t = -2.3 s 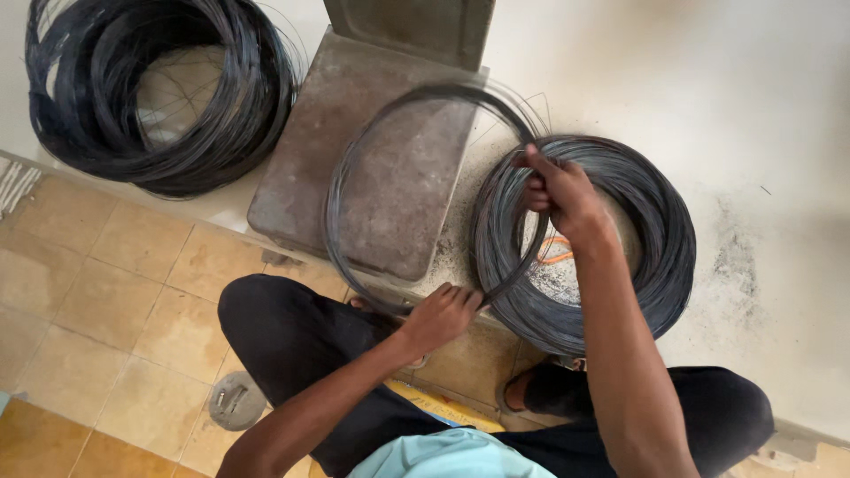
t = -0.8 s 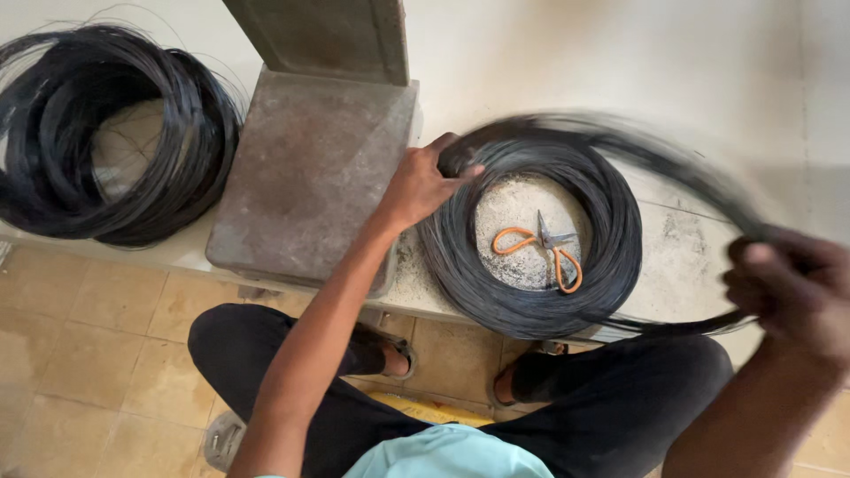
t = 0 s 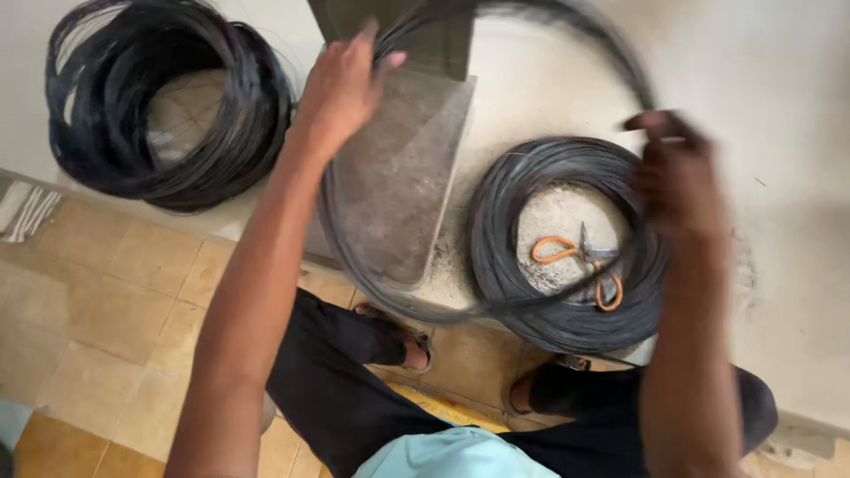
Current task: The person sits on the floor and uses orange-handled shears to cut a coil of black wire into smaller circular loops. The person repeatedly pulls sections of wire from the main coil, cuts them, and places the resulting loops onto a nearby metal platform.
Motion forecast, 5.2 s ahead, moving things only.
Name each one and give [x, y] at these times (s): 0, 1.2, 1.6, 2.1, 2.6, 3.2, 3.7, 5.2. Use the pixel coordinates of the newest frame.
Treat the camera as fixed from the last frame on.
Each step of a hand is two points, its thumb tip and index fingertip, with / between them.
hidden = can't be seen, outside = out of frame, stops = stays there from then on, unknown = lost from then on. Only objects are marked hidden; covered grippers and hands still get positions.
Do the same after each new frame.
thin black wire loop: [489, 159] [385, 201] [378, 197] [388, 184] stops
small tied black wire coil: [153, 90] [153, 90] [153, 90] [153, 90] [152, 94] [136, 92] [128, 62] [511, 166]
left hand: [402, 58]/[374, 36] [243, 127]/[222, 118] [221, 119]/[207, 113] [243, 142]/[222, 130] [96, 145]/[72, 159] [67, 152]/[38, 147] [56, 126]/[11, 131] [402, 191]/[387, 181]
right hand: [642, 135]/[628, 133] [453, 177]/[484, 170] [406, 177]/[437, 161] [264, 126]/[274, 115] [221, 102]/[249, 73] [250, 109]/[273, 86] [270, 82]/[289, 54] [594, 197]/[612, 190]

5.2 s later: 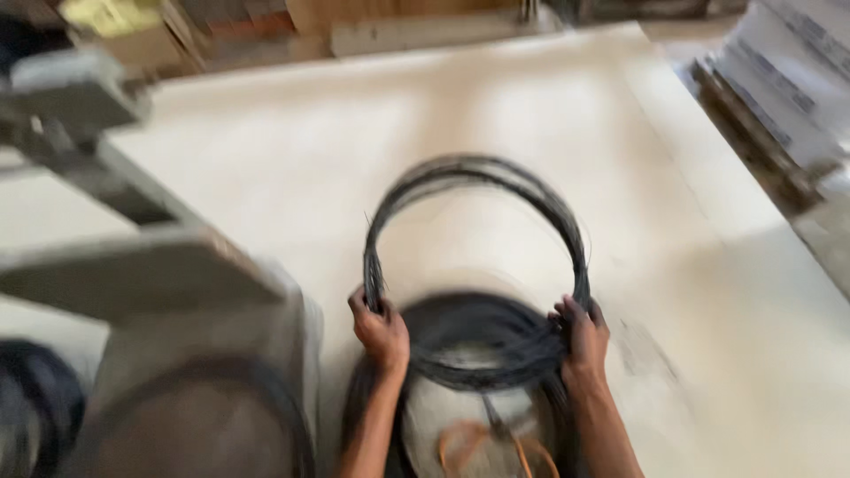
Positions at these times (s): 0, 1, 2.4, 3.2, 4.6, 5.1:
small tied black wire coil: [478, 272] [595, 193] stops
large thick black wire coil: [465, 405] [465, 405] [465, 405] [568, 337] stops
left hand: [377, 294]/[363, 284] [526, 368]/[530, 344] [498, 356]/[500, 368] [501, 341]/[501, 353] [515, 394]/[497, 419] [540, 277]/[541, 272]
right hand: [558, 300]/[574, 293] [557, 411]/[562, 395] [537, 400]/[539, 393] [545, 417]/[549, 409] [636, 380]/[673, 380] [651, 385]/[663, 398]

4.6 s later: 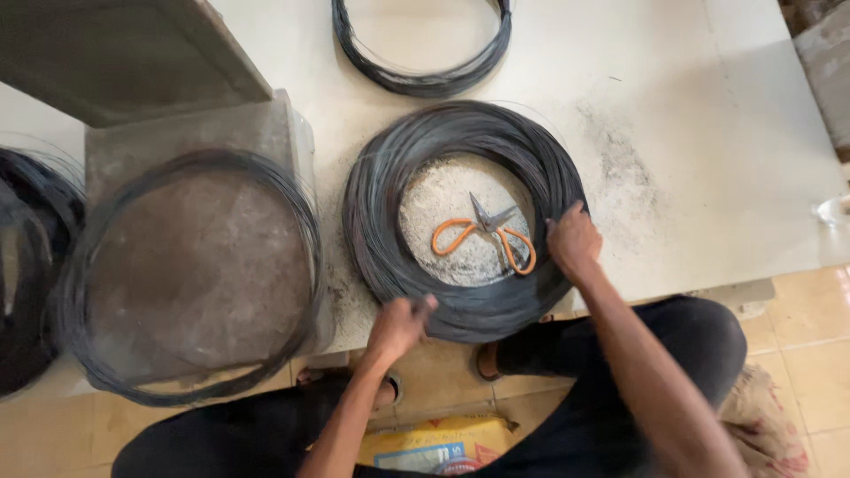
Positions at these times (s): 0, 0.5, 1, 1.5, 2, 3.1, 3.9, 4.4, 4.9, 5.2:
orange-handled shears: [486, 232] [486, 232] [486, 232] [486, 232] [486, 230] [457, 213] stops
left hand: [432, 300]/[425, 328] [414, 168]/[415, 160] [392, 137]/[389, 128] [383, 124]/[381, 116] [482, 248]/[492, 223] [543, 275]/[532, 265] [533, 290]/[514, 271] [525, 280]/[517, 282] stops
right hand: [549, 223]/[581, 207] [563, 221]/[577, 227] [552, 191]/[576, 182] [559, 180]/[572, 173] [558, 169]/[559, 177] [557, 180]/[561, 183] [548, 238]/[543, 248] [548, 237]/[545, 250] [552, 274]/[547, 261] [545, 305]/[539, 271]

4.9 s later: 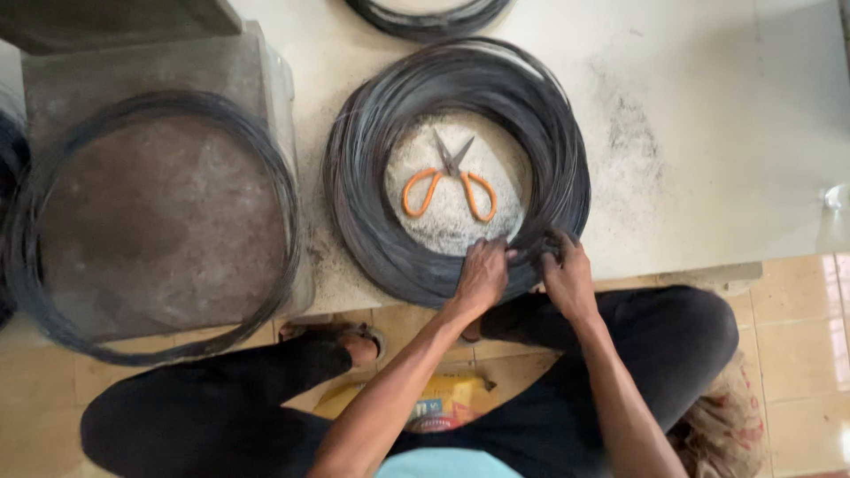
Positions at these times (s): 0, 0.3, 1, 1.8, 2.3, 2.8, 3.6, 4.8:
left hand: [517, 257]/[509, 252] [517, 255]/[510, 250] [521, 256]/[516, 257] [475, 278]/[472, 260] [471, 266]/[467, 260] [471, 276]/[469, 265] [452, 275]/[462, 261] [457, 277]/[464, 266]
right hand: [546, 252]/[542, 237] [536, 283]/[534, 247] [524, 244]/[530, 215] [541, 241]/[532, 237] [572, 227]/[540, 239] [506, 246]/[514, 240] [534, 250]/[527, 260] [509, 253]/[497, 244]

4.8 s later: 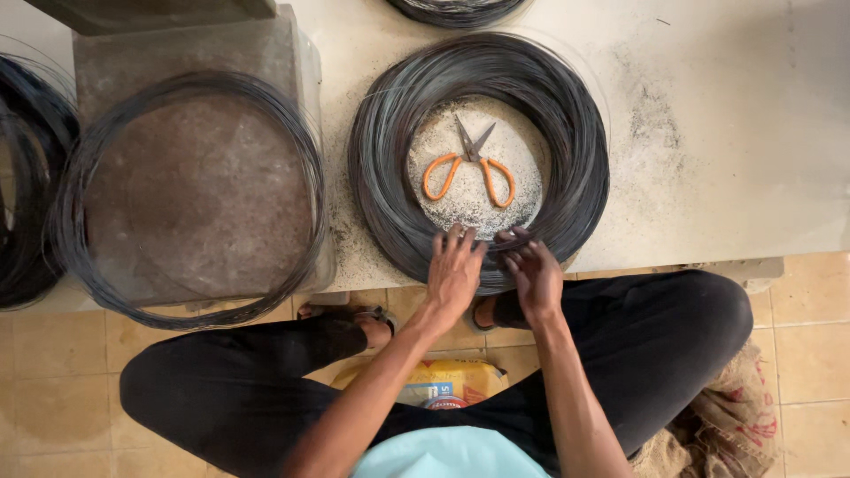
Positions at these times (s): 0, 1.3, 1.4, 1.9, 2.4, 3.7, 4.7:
left hand: [477, 259]/[484, 248] [495, 297]/[500, 285] [495, 297]/[499, 286] [501, 295]/[497, 286] [411, 252]/[409, 243] [428, 296]/[419, 266] [388, 250]/[381, 213]
right hand: [528, 237]/[517, 228] [535, 225]/[522, 234] [533, 227]/[520, 236] [532, 221]/[518, 229] [529, 226]/[551, 238] [403, 207]/[406, 185] [395, 201]/[414, 184]

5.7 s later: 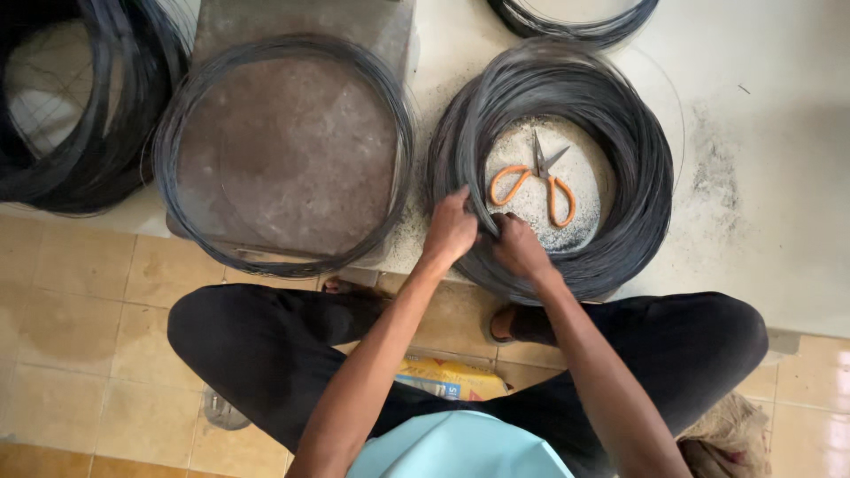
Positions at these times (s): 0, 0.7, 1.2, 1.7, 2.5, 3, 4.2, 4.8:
left hand: [479, 224]/[481, 190] [458, 254]/[466, 234] [461, 248]/[464, 219] [465, 254]/[467, 223] [465, 261]/[465, 230] [460, 259]/[464, 225] [486, 228]/[484, 227] [499, 205]/[477, 220]
right hand: [486, 240]/[491, 228] [496, 240]/[491, 224] [490, 242]/[493, 241] [492, 241]/[493, 232] [481, 236]/[489, 225] [483, 234]/[487, 226] [488, 245]/[487, 232] [520, 294]/[529, 228]

